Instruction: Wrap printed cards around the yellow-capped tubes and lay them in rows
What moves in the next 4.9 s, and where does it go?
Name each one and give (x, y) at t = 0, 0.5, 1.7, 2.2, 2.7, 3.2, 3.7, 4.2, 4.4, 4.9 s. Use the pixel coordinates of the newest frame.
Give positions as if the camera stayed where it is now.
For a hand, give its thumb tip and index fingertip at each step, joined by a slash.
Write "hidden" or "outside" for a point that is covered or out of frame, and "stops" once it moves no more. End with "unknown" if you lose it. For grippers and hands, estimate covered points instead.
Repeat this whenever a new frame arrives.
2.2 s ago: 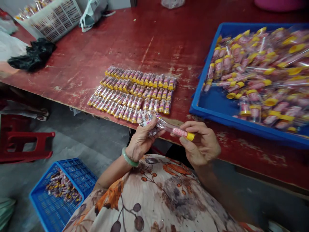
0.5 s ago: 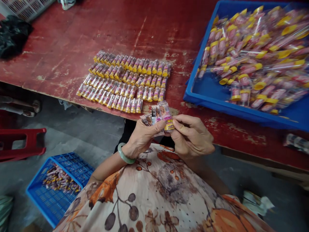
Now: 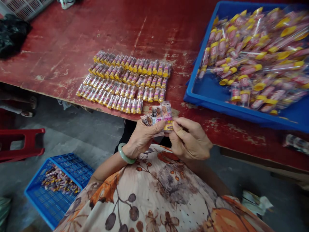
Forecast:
stack of printed card sleeves: (152, 118) (151, 117) (130, 106) (105, 100) (114, 101) (141, 103) (142, 105) (140, 110) (140, 109) (152, 105)
yellow-capped tube: (167, 117) (166, 115) (140, 102) (118, 77) hidden hidden hidden hidden hidden hidden
yellow-capped tube: hidden hidden hidden hidden hidden (207, 59) (168, 117) (155, 113) (160, 114) (166, 116)
left hand: (167, 121)/(166, 116) (165, 118)/(165, 115) (141, 107)/(143, 102) (107, 94)/(112, 98) (121, 99)/(118, 98) (149, 102)/(146, 97) (151, 105)/(147, 100) (150, 111)/(149, 105) (149, 109)/(146, 103) unknown
right hand: (172, 129)/(169, 124) (170, 126)/(170, 122) (136, 101)/(143, 92) (114, 72)/(119, 73) (148, 63)/(148, 65) (196, 68)/(200, 68) (165, 108)/(165, 107) (150, 109)/(148, 111) (154, 108)/(153, 108) (162, 110)/(162, 108)

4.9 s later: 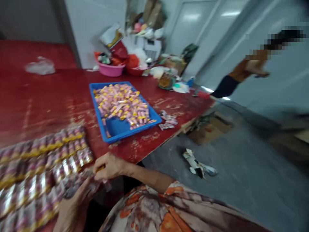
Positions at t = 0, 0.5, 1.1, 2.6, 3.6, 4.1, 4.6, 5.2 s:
stack of printed card sleeves: (80, 185) (92, 170) (83, 178) (81, 187) (87, 188) (86, 189) (85, 191) (75, 198)
yellow-capped tube: (103, 177) (114, 165) (113, 172) (97, 181) (100, 178) (99, 180) (99, 182) (90, 189)
right hand: (97, 176)/(95, 175) (110, 164)/(111, 162) (118, 176)/(116, 169) (109, 185)/(100, 187) (111, 184)/(103, 192) (110, 187)/(103, 173) unknown

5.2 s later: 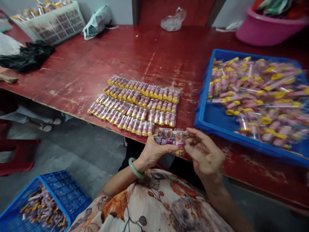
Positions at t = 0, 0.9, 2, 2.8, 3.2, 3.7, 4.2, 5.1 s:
stack of printed card sleeves: (165, 137) (125, 125) (156, 128) (148, 128) (146, 126) (145, 131) (138, 133) (138, 136)
yellow-capped tube: hidden hidden (234, 108) (169, 138) (164, 141) (173, 141) (168, 143) (160, 148)
left hand: (181, 148)/(178, 137) (129, 123)/(132, 124) (164, 126)/(160, 123) (157, 124)/(152, 118) (154, 124)/(150, 121) (152, 129)/(147, 124) (146, 133)/(144, 129) (146, 138)/(146, 136)

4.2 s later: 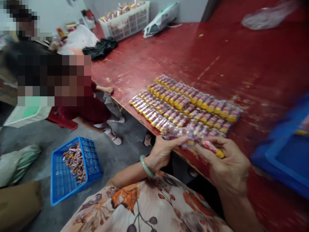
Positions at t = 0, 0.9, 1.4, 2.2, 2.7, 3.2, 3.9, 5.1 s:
stack of printed card sleeves: (177, 134) (176, 137) (173, 138) (182, 139) (184, 142) (186, 143) (197, 157) (198, 158)
yellow-capped tube: (210, 159) (198, 159) (198, 161) (207, 159) (211, 162) (210, 160) (217, 167) (217, 167)
left hand: (189, 137)/(185, 132) (187, 142)/(184, 141) (185, 140)/(184, 139) (199, 143)/(194, 143) (203, 149)/(197, 149) (206, 153)/(201, 152) (220, 179)/(215, 164) (218, 180)/(217, 173)

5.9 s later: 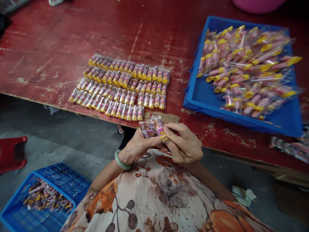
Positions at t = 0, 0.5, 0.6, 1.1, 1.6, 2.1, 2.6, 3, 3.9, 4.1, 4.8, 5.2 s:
stack of printed card sleeves: (147, 129) (144, 128) (142, 126) (117, 115) (123, 120) (149, 118) (159, 115) (154, 117) (157, 117) (156, 118) (155, 118) (161, 122)
yellow-capped tube: (160, 128) (155, 128) (152, 125) (134, 88) (134, 83) hidden hidden hidden hidden hidden hidden hidden
yellow-capped tube: hidden hidden hidden hidden hidden (224, 71) (180, 116) (176, 114) (181, 132) (178, 128) (173, 126) (174, 118)
left hand: (164, 139)/(163, 133) (160, 136)/(161, 132) (158, 134)/(159, 132) (127, 111)/(133, 113) (129, 115)/(133, 115) (157, 118)/(155, 116) (170, 119)/(167, 114) (162, 113)/(160, 111) (166, 111)/(163, 108) (166, 111)/(162, 112) (168, 115)/(163, 115) (177, 123)/(173, 120)
right hand: (167, 139)/(165, 129) (164, 139)/(160, 128) (163, 133)/(160, 117) (133, 87)/(137, 86) (136, 71)/(138, 77) (219, 69)/(219, 71) (172, 118)/(175, 117) (169, 117)/(171, 116) (183, 139)/(189, 131) (180, 138)/(188, 131) (171, 138)/(178, 131) (179, 130)/(184, 121)

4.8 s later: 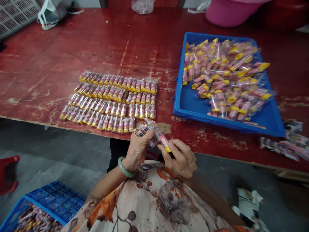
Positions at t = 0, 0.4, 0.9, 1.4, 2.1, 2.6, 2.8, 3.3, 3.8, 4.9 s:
stack of printed card sleeves: (144, 131) (149, 135) (153, 138) (153, 142) (153, 142) (151, 141) (149, 140) (133, 135) (117, 132) (142, 127)
yellow-capped tube: (162, 138) (162, 131) (165, 134) (165, 137) (164, 138) (161, 137) (160, 135) (142, 127) hidden hidden
left hand: (155, 128)/(152, 127) (164, 136)/(161, 132) (166, 139)/(164, 135) (168, 146)/(165, 139) (168, 147)/(164, 140) (165, 146)/(162, 139) (164, 144)/(161, 139) (140, 131)/(142, 127) (114, 122)/(121, 123) (151, 125)/(147, 120)
right hand: (162, 150)/(166, 145) (168, 142)/(170, 134) (172, 144)/(169, 140) (173, 147)/(170, 146) (172, 148)/(168, 146) (170, 147)/(165, 146) (168, 146)/(164, 146) (136, 122)/(139, 113) unknown

